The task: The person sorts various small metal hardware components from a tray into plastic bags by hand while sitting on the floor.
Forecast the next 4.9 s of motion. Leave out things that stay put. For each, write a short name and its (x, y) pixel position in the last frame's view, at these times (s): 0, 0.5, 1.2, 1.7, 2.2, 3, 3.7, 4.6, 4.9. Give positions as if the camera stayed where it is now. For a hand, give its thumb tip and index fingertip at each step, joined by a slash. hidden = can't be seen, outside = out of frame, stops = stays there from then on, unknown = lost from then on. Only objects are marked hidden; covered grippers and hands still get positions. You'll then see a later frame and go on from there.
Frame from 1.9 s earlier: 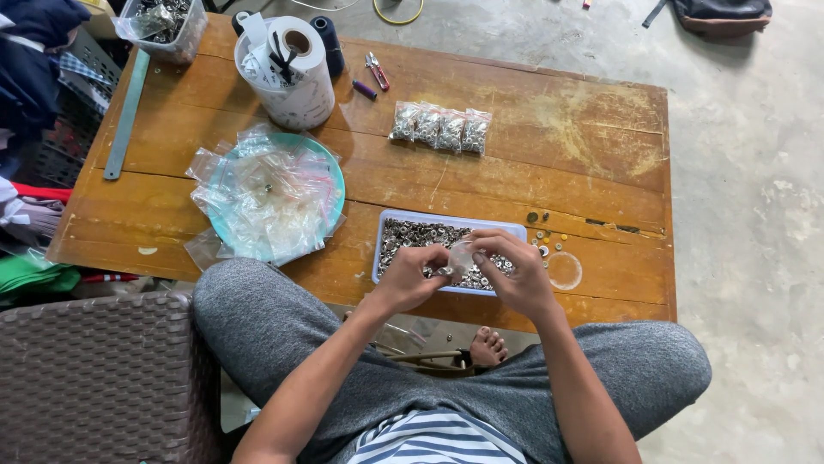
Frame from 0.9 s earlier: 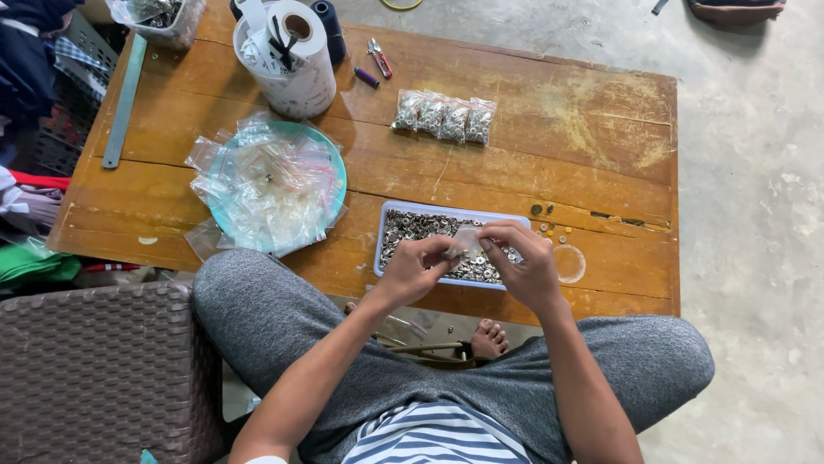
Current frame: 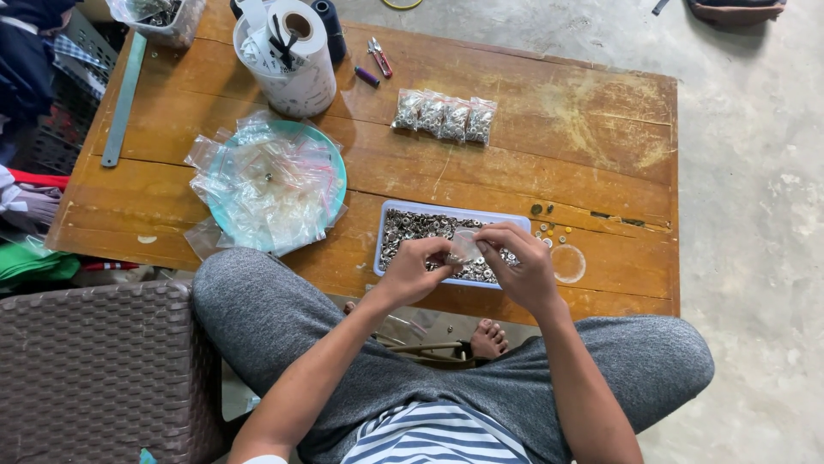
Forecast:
left hand: (462, 270)/(462, 259) (462, 268)/(460, 252) (461, 269)/(456, 254) (468, 269)/(457, 259) (464, 264)/(462, 256) (450, 245)/(452, 233) (456, 254)/(451, 226) (467, 269)/(464, 247) (473, 278)/(465, 227)
right hand: (478, 242)/(473, 239) (479, 241)/(475, 237) (478, 241)/(474, 238) (479, 240)/(474, 237) (489, 233)/(487, 231) (492, 226)/(490, 224) (495, 229)/(493, 225) (481, 236)/(484, 234) (457, 254)/(461, 253)

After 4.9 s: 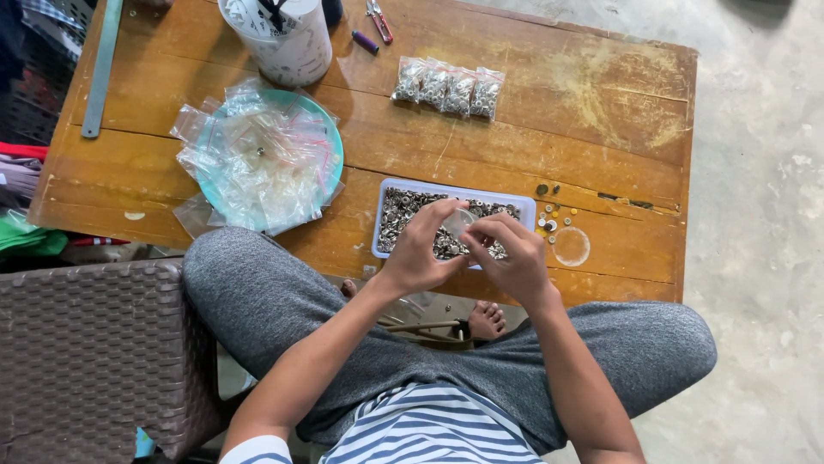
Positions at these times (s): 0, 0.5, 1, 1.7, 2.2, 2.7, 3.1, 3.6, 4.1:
small clear plastic bag: (457, 224) (443, 227) (397, 200) (393, 197) (406, 208) (409, 211) (425, 218) (442, 237) (445, 237)
left hand: (478, 258)/(472, 205) (466, 242)/(453, 213) (427, 204)/(412, 175) (423, 204)/(403, 168) (438, 220)/(417, 187) (441, 220)/(421, 192) (454, 233)/(436, 205) (468, 250)/(452, 219) (469, 255)/(455, 222)
right hand: (464, 233)/(468, 232) (469, 232)/(465, 219) (419, 243)/(417, 228) (407, 249)/(399, 233) (468, 241)/(465, 233) (460, 238)/(452, 229) (478, 228)/(471, 215) (455, 226)/(450, 222) (464, 229)/(452, 206)

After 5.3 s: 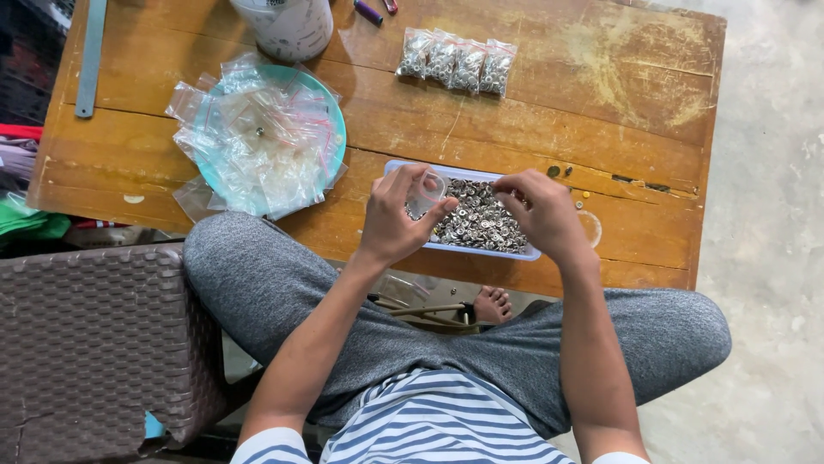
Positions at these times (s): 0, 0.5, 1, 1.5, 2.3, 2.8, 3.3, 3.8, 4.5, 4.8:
small clear plastic bag: (425, 193) (428, 194) (426, 195) (425, 193) (426, 194) (429, 198) (432, 200) (432, 199) (440, 204) (441, 205)
left hand: (457, 204)/(435, 180) (459, 204)/(438, 180) (457, 205)/(436, 181) (454, 203)/(435, 179) (456, 202)/(436, 178) (457, 205)/(438, 186) (458, 207)/(440, 186) (459, 208)/(441, 186) (469, 217)/(451, 190) (468, 219)/(450, 191)
right hand: (496, 200)/(491, 186) (575, 183)/(574, 177) (588, 154)/(592, 151) (440, 233)/(439, 227) (429, 230)/(443, 224) (515, 195)/(519, 194) (566, 207)/(566, 202) (518, 200)/(519, 191) (500, 212)/(477, 199) (499, 213)/(487, 195)

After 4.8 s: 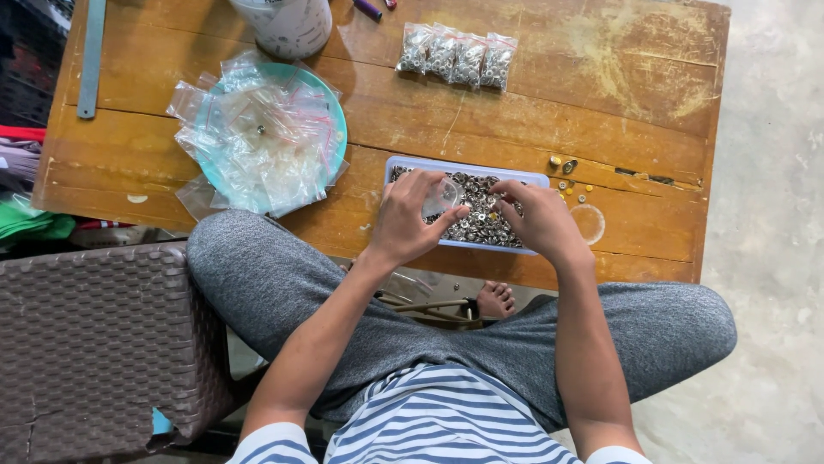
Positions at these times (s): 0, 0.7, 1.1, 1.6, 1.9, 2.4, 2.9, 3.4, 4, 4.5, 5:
small yellow button: (492, 217) (492, 217) (492, 217) (492, 217) (492, 217) (516, 196) (568, 203) (558, 209) stops
right hand: (501, 207)/(489, 188) (480, 205)/(478, 190) (473, 208)/(469, 193) (475, 206)/(468, 183) (498, 214)/(493, 205) (517, 205)/(514, 197) (573, 208)/(575, 203) (480, 214)/(492, 191) (500, 210)/(480, 195) (495, 198)/(494, 192) (489, 193)/(478, 178)

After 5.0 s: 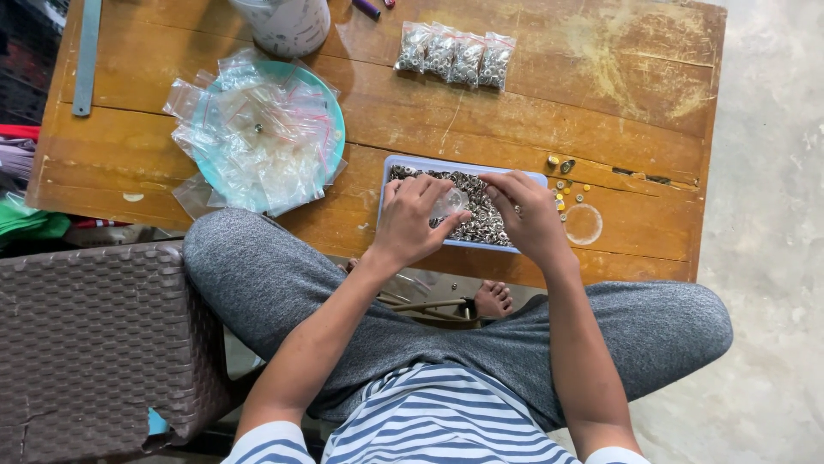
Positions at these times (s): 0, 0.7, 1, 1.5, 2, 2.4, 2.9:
small clear plastic bag: (449, 204) (435, 196) (437, 197) (430, 191) stops
left hand: (467, 216)/(455, 190) (456, 204)/(443, 181) (460, 207)/(444, 182) (451, 200)/(440, 177) (446, 193)/(431, 174) stops
right hand: (489, 190)/(478, 174) (490, 214)/(474, 199) (487, 207)/(478, 194) (465, 196)/(462, 186) (429, 228)/(435, 219) (421, 234)/(436, 221) (536, 179)/(544, 175)

